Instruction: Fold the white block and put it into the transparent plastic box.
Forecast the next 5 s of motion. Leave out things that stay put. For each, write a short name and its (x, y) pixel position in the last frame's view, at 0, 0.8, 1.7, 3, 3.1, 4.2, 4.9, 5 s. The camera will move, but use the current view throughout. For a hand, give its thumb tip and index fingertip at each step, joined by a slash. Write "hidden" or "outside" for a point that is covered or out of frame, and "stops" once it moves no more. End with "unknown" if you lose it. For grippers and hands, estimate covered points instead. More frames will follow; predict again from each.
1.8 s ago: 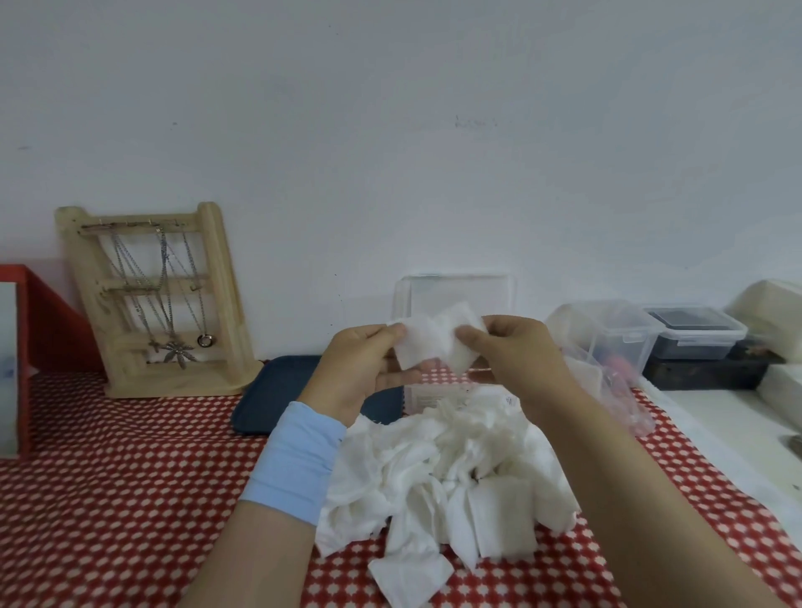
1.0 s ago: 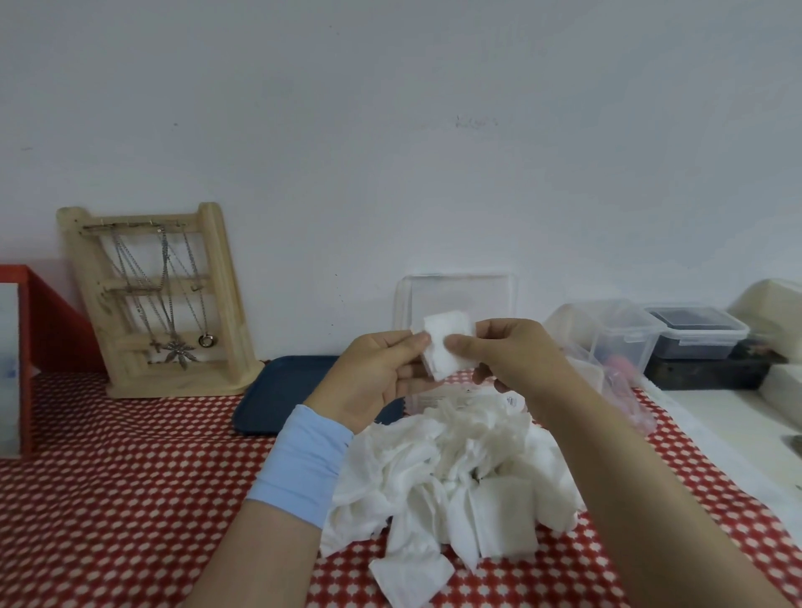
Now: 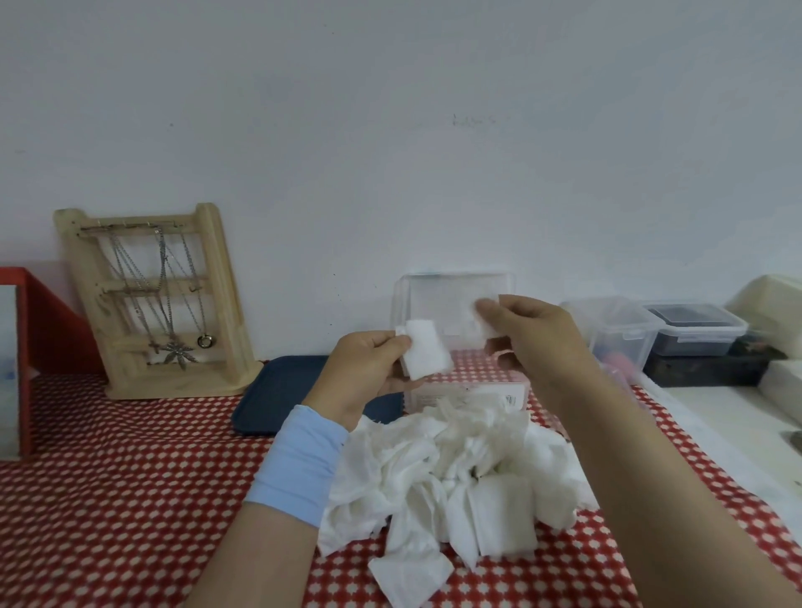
stack of white cotton pads: (425, 350) (440, 353) (437, 352) (428, 366) (437, 368) (419, 354) (418, 358) (440, 368)
left hand: (408, 342)/(420, 347) (424, 349)/(441, 354) (422, 343)/(440, 346) (411, 354)/(419, 359) (410, 358)/(424, 361) (420, 369)/(421, 352) (415, 346)/(422, 350) (427, 343)/(434, 354)
right hand: (477, 302)/(479, 315) (433, 341)/(449, 324) (447, 329)/(443, 337) (455, 357)/(456, 376) (451, 357)/(448, 365) (453, 394)/(455, 378) (459, 358)/(450, 367) (455, 354)/(446, 357)

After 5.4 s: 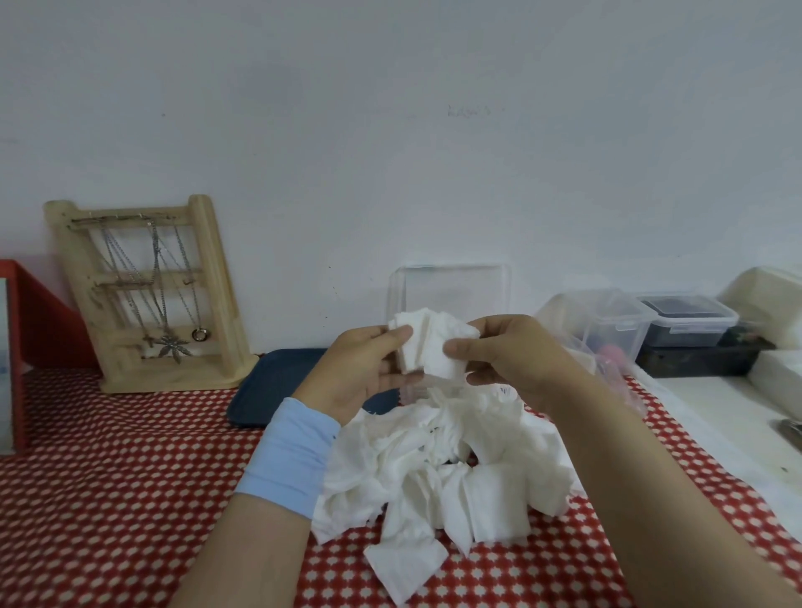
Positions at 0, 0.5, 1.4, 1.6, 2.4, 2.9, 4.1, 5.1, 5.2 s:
stack of white cotton pads: (432, 343) (438, 345) (444, 302) (446, 346) (413, 362) (418, 359) hidden hidden hidden
stack of white cotton pads: hidden hidden hidden hidden hidden hidden (403, 378) (401, 361) (399, 361)
left hand: (412, 333)/(421, 338) (412, 339)/(429, 344) (395, 319)/(390, 305) (387, 347)/(390, 350) (397, 346)/(401, 336) (416, 348)/(420, 344) (389, 373)/(395, 375) (386, 363)/(402, 359) (382, 361)/(402, 358)
right hand: (447, 349)/(452, 347) (442, 345)/(442, 330) (446, 299)/(451, 288) (443, 342)/(456, 328) (410, 350)/(426, 355) (429, 343)/(425, 355) (401, 366)/(390, 347) (396, 353)/(415, 360) (396, 352)/(419, 359)

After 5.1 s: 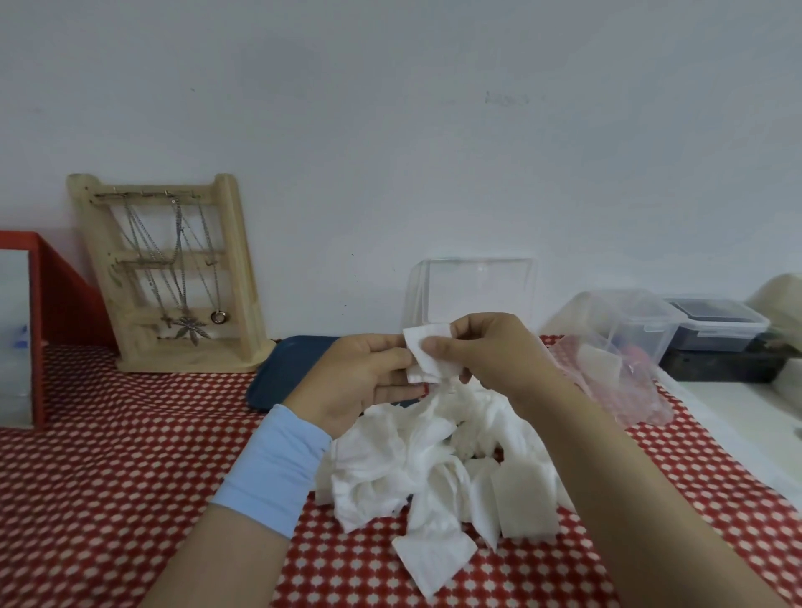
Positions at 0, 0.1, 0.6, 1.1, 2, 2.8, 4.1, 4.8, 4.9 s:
stack of white cotton pads: (430, 352) (429, 351) (426, 348) (389, 339) (414, 351) (348, 337) (417, 343) (430, 345) (439, 341)
left hand: (415, 354)/(431, 350) (411, 351)/(431, 349) (409, 326)/(432, 339) (383, 344)/(387, 330) (412, 364)/(416, 347) (343, 340)/(346, 331) (395, 341)/(413, 342) (420, 349)/(420, 328) (431, 341)/(422, 311)
right hand: (427, 343)/(444, 352) (426, 342)/(449, 351) (418, 338)/(439, 345) (432, 402)/(415, 393) (417, 334)/(427, 313) (372, 423)/(372, 427) (422, 342)/(426, 339) (434, 337)/(424, 341) (442, 330)/(435, 339)

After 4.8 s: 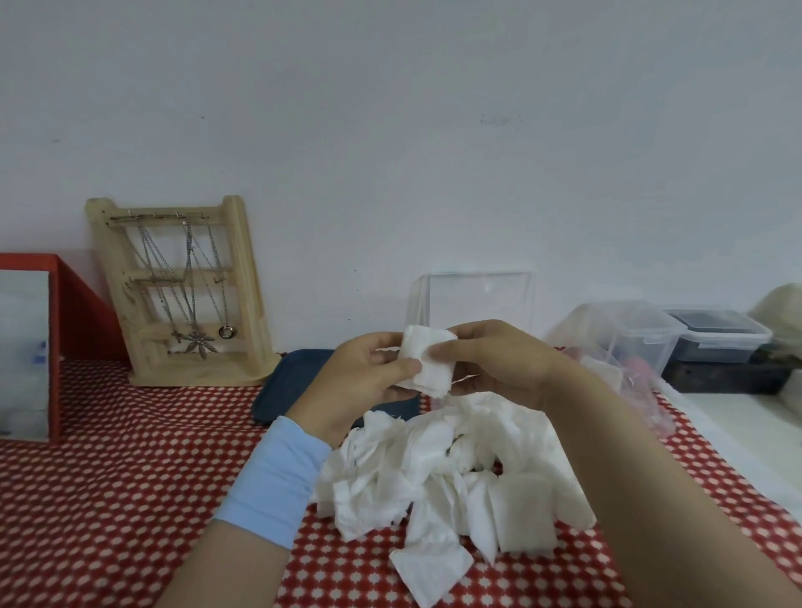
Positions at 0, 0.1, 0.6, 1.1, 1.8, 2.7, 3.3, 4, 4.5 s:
stack of white cotton pads: (427, 360) (436, 356) (489, 352) (453, 360) (457, 362) hidden hidden hidden hidden
stack of white cotton pads: hidden hidden hidden hidden hidden (499, 370) (470, 351) (476, 346) (467, 356)
left hand: (418, 364)/(418, 343) (428, 356)/(420, 327) (451, 356)/(454, 340) (444, 359)/(446, 333) (454, 362)/(453, 330) (499, 368)/(499, 354) (463, 347)/(470, 349) (469, 355)/(488, 358) (459, 338)/(468, 342)
right hand: (431, 352)/(422, 355) (438, 345)/(432, 354) (491, 346)/(512, 337) (459, 334)/(468, 358) (478, 353)/(475, 361) (495, 354)/(490, 355) (525, 396)/(530, 394) (496, 337)/(495, 336) (468, 378)/(491, 327)

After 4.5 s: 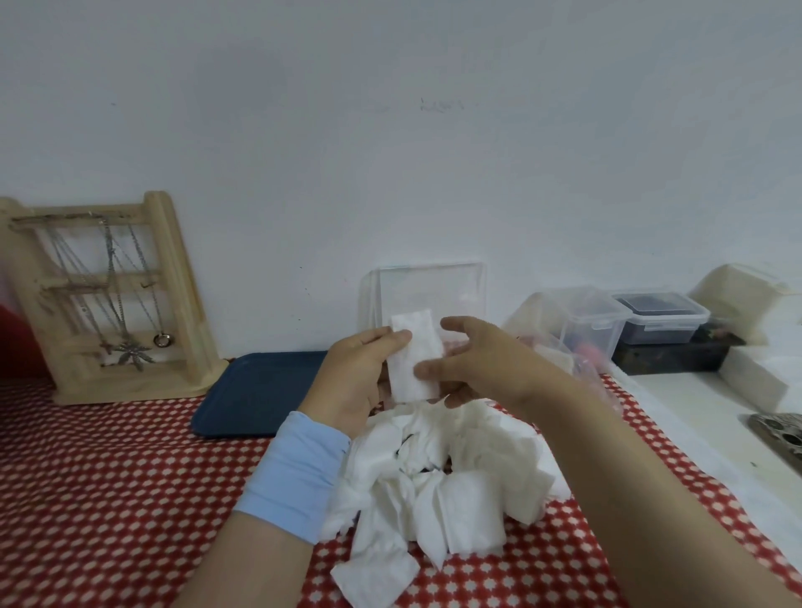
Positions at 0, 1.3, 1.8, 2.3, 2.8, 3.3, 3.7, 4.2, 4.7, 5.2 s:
stack of white cotton pads: (415, 352) (434, 347) (438, 352) (420, 355) (367, 335) (410, 354) (415, 355) (436, 344) (432, 336) (432, 333)
left hand: (406, 334)/(416, 338) (414, 333)/(433, 346) (427, 356)/(439, 358) (407, 350)/(413, 358) (351, 330)/(359, 338) (394, 344)/(406, 346) (401, 347)/(411, 355) (413, 334)/(430, 341) (410, 328)/(429, 335) (404, 329)/(418, 341)
right hand: (414, 376)/(441, 321) (440, 340)/(441, 327) (426, 334)/(443, 302) (450, 334)/(461, 319) (367, 446)/(362, 431) (424, 363)/(412, 350) (460, 335)/(446, 327) (438, 344)/(437, 320) (441, 317)/(446, 310) (452, 315)/(460, 294)

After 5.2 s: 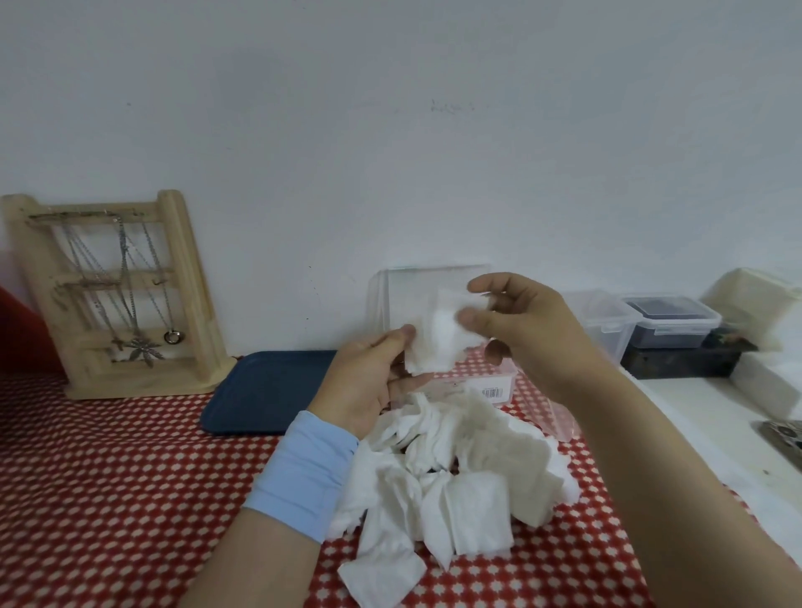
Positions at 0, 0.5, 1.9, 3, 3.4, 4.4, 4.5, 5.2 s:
stack of white cotton pads: (441, 333) (443, 346) (427, 354) (424, 349) hidden hidden hidden hidden
white cotton pad: hidden hidden hidden (377, 425) (372, 371) (369, 378) (364, 374) (367, 358)
left hand: (413, 329)/(426, 341) (440, 363)/(439, 342) (428, 365)/(420, 333) (358, 415)/(370, 408) (367, 378)/(377, 383) (350, 367)/(363, 371) (346, 365)/(359, 368) (349, 356)/(361, 356)
right hand: (461, 316)/(469, 295) (443, 337)/(447, 304) (447, 338)/(446, 355) (375, 427)/(360, 417) (378, 356)/(374, 355) (402, 352)/(373, 360) (410, 360)/(377, 375) (375, 362)/(379, 316)

